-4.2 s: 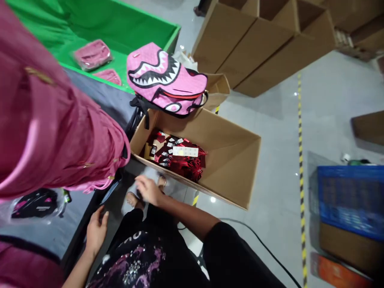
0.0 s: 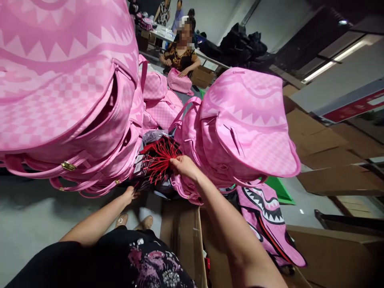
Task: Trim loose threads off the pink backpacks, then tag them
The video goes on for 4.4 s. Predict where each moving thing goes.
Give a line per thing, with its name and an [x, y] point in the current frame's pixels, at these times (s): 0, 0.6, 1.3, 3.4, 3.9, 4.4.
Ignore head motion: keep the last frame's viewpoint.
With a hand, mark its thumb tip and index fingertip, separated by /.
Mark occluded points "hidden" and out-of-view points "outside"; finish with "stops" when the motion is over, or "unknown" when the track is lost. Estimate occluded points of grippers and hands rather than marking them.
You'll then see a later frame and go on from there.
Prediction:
bunch of black tags with red strings: [160, 160] [163, 143] [160, 133] [161, 142] stops
pink shark-print backpack: [155, 86] [155, 86] [155, 86] hidden hidden [171, 93]
left hand: [139, 185]/[140, 188] [159, 146]/[160, 142] [154, 141]/[154, 141] unknown
right hand: [169, 159]/[173, 167] [165, 135]/[169, 137] [163, 135]/[166, 129] unknown

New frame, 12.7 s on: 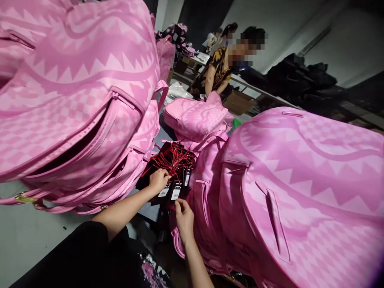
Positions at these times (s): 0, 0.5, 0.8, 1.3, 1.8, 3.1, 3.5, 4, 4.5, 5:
black hang tag with red string: hidden hidden hidden hidden [158, 197] [159, 217] [170, 247] [175, 251] [181, 255] hidden
left hand: [170, 176]/[168, 176] [165, 174]/[166, 176] [164, 175]/[164, 177] [159, 183]/[155, 184] [157, 202]/[156, 202] [179, 229]/[180, 235] [180, 242]/[185, 235] [182, 241]/[183, 245] [187, 247]/[188, 250] [184, 246]/[184, 252]
right hand: [177, 202]/[175, 202] [170, 174]/[167, 179] [168, 170]/[170, 175] [168, 170]/[169, 174] [180, 223]/[179, 215] [192, 251]/[187, 249] [187, 252]/[185, 258] [188, 251]/[186, 252] unknown

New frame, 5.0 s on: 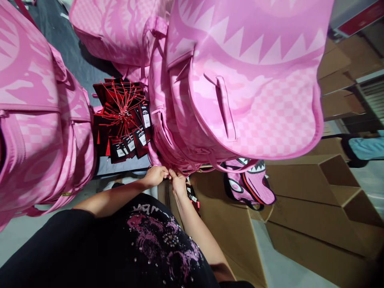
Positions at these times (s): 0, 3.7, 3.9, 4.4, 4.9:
left hand: [166, 173]/[168, 176] [164, 174]/[164, 173] [166, 173]/[165, 171] [118, 127]/[118, 126] [125, 117]/[120, 114]
right hand: [169, 169]/[170, 172] [166, 169]/[167, 172] [166, 168]/[167, 171] [145, 155]/[144, 154] [125, 134]/[125, 139]

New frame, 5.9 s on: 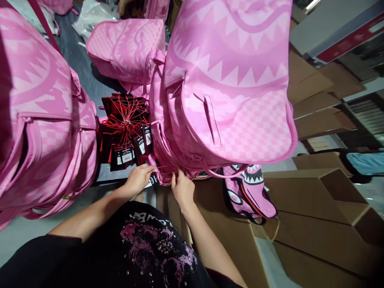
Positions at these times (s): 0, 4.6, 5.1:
left hand: [151, 170]/[156, 167] [157, 162]/[161, 157] [159, 161]/[159, 162]
right hand: [175, 174]/[176, 169] [179, 177]/[174, 177] [178, 177]/[176, 176]

